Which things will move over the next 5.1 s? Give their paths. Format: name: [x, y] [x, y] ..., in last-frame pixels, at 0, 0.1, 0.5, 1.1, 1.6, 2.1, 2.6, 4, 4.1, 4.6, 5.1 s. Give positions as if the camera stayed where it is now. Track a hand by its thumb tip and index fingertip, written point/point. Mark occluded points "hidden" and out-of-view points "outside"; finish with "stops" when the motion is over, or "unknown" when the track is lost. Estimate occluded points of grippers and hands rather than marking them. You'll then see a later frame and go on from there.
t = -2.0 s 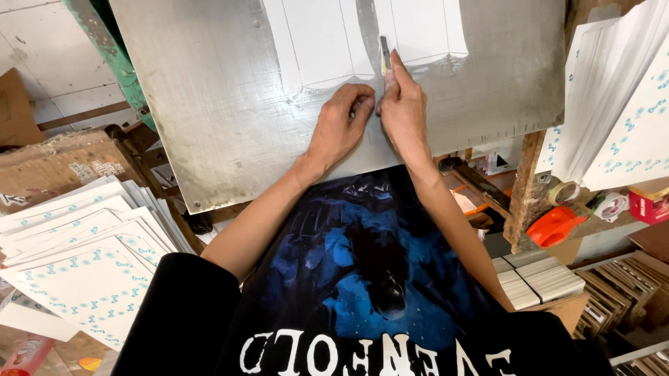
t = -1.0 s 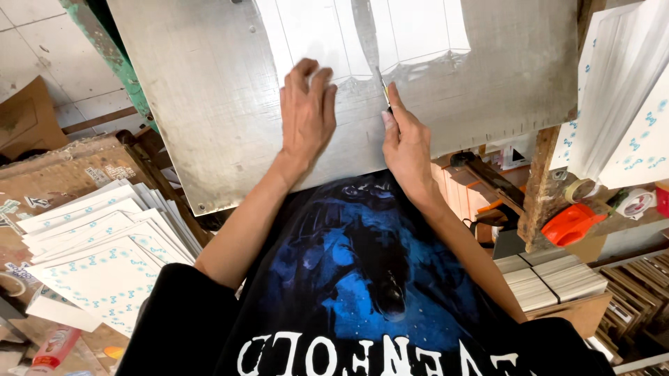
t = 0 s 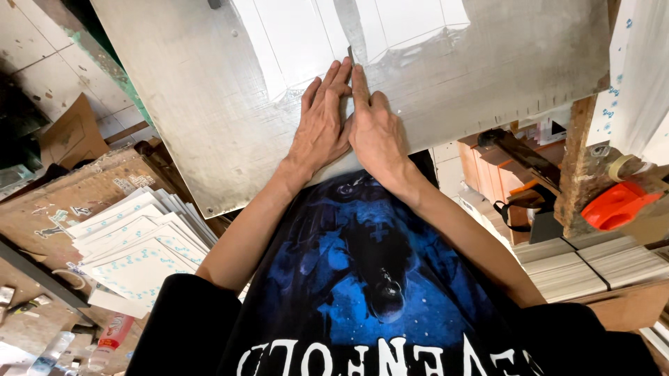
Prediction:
yellow utility knife: [354, 71] [354, 71] [355, 73] [366, 79] [367, 79] [368, 82] [373, 87] [365, 81] stops
left hand: [355, 109]/[354, 92] [355, 107]/[353, 95] [364, 109]/[353, 93] [366, 115]/[355, 95] [366, 119]/[356, 101] [371, 117]/[357, 105] [372, 119]/[356, 106] [365, 110]/[357, 93] stops
right hand: [356, 114]/[358, 68] [357, 114]/[358, 66] [364, 111]/[358, 65] [371, 116]/[361, 69] [382, 116]/[365, 71] [388, 114]/[363, 75] [383, 119]/[362, 79] [374, 111]/[365, 75] [376, 110]/[365, 74] [370, 106]/[360, 68] [377, 110]/[363, 67]

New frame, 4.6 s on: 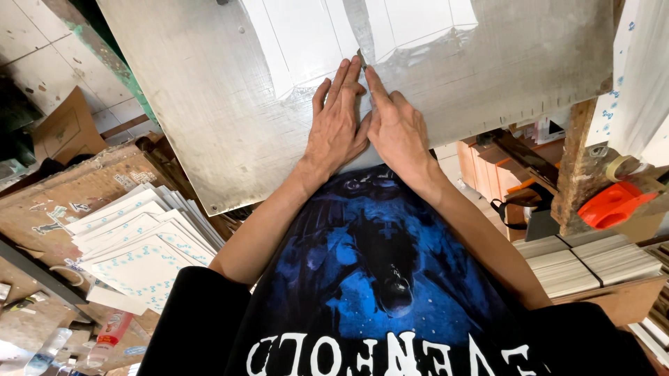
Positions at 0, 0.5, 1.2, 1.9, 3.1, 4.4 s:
yellow utility knife: [370, 76] [372, 78] [420, 81] [484, 110] [460, 163] [539, 160]
left hand: [374, 107]/[365, 92] [372, 110]/[365, 93] [376, 101]/[361, 69] [398, 157]/[412, 130] [378, 55]/[359, 3] [482, 129]/[488, 81]
right hand: [378, 105]/[369, 67] [386, 110]/[371, 67] [426, 109]/[422, 67] [480, 130]/[503, 101] [454, 180]/[477, 155] [535, 179]/[530, 161]

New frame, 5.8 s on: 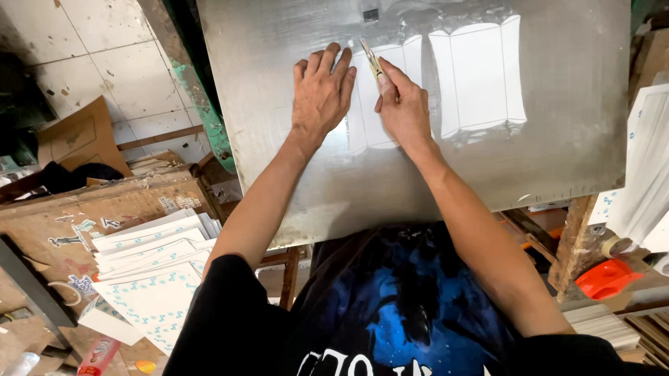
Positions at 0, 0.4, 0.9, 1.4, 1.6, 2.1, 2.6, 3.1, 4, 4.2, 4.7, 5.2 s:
yellow utility knife: [375, 67] [367, 63] [367, 71] [369, 71] [371, 73] [369, 68] [360, 66] [360, 65] [388, 70] [378, 74] [419, 84] [479, 124]
left hand: [353, 70]/[349, 49] [355, 70]/[351, 45] [355, 70]/[352, 46] [353, 69]/[345, 46] [354, 70]/[347, 43] [351, 66]/[343, 48] [349, 67]/[344, 49] [348, 66]/[343, 48] [348, 38]/[352, 42] [337, 23]/[339, 24] [368, 74]/[358, 36] unknown
right hand: [383, 77]/[377, 59] [373, 77]/[371, 55] [375, 87]/[370, 62] [375, 84]/[370, 65] [377, 75]/[371, 59] [376, 93]/[374, 66] [375, 92]/[362, 61] [375, 93]/[362, 58] [395, 89]/[390, 60] [386, 83]/[379, 62] [424, 95]/[425, 72] [484, 142]/[490, 115]

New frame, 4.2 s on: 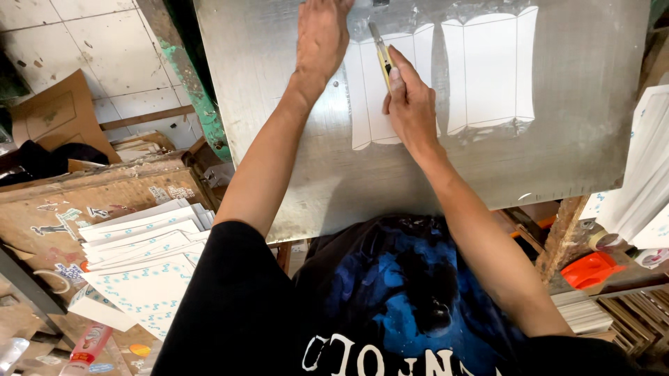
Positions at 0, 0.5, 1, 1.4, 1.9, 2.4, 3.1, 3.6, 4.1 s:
yellow utility knife: [385, 60] [427, 72] [489, 119] [499, 136] [509, 156] [547, 256] [646, 247] stops
left hand: [342, 1]/[344, 1] [374, 60]/[366, 17] unknown
right hand: [395, 72]/[388, 47] [434, 87]/[436, 60] [494, 139]/[501, 110] [503, 156]/[508, 128] [514, 175]/[519, 150] [543, 255]/[542, 251] [634, 231]/outside [662, 239]/[663, 233] [658, 247]/[653, 227]

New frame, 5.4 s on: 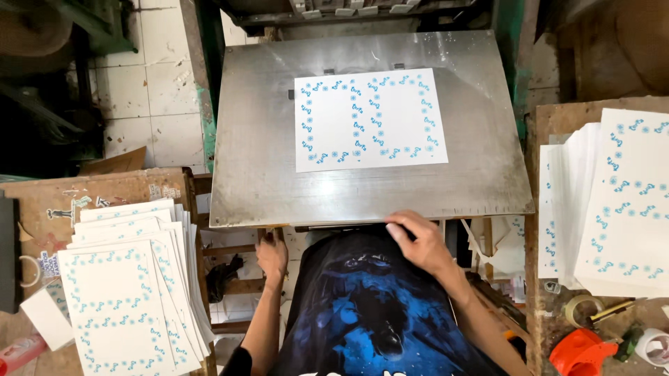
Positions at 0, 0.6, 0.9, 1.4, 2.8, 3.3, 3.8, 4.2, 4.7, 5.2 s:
white sheet with blue printed borders: [369, 119] [369, 119] hidden hidden [364, 138] [361, 118] [366, 147] [386, 156] [404, 174] [406, 173]
yellow press lever with cream grip: [271, 236] [272, 264] [272, 264] [278, 242] hidden hidden hidden hidden hidden [235, 251]
left hand: [277, 242]/[274, 246] [434, 282]/[425, 271] [407, 266]/[409, 278] [290, 244]/[269, 247] [301, 166]/[281, 155] [308, 147]/[296, 149] [300, 123]/[305, 133] [324, 112]/[323, 113] [354, 134]/[348, 133] [358, 131]/[353, 134]
right hand: [390, 226]/[385, 221] [309, 245]/[307, 236] [363, 223]/[357, 214] [393, 220]/[391, 211] unknown

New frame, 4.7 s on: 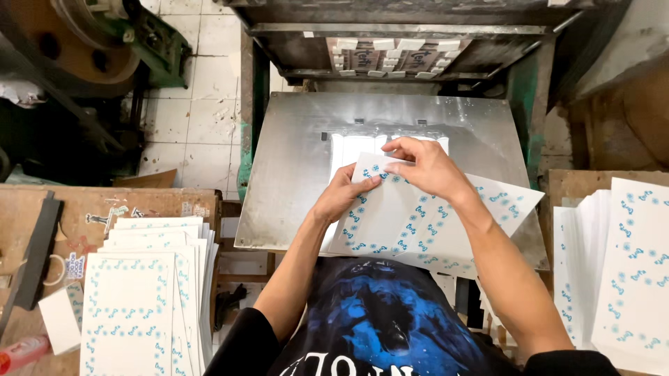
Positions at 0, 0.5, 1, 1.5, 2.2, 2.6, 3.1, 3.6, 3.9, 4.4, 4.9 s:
white sheet with blue printed borders: [429, 217] [429, 217] [427, 217] [433, 217] [427, 215] [430, 219] [426, 216] [425, 214] [424, 213] [412, 205] [403, 177]
left hand: [388, 178]/[382, 176] [391, 176]/[385, 178] [388, 175]/[382, 177] [391, 179]/[387, 181] [382, 171]/[381, 178] [378, 178]/[384, 181] [370, 179]/[376, 184] [369, 170]/[374, 177] [369, 171]/[373, 178] [359, 166]/[354, 172] [350, 156]/[320, 128]
right hand: [390, 170]/[384, 150] [391, 170]/[379, 147] [389, 169]/[376, 144] [388, 173]/[375, 164] [390, 185]/[375, 145] [389, 186]/[374, 149] [378, 181]/[371, 145] [376, 176]/[368, 146] [378, 174]/[368, 147] [388, 175]/[379, 151] [441, 234]/[445, 215]

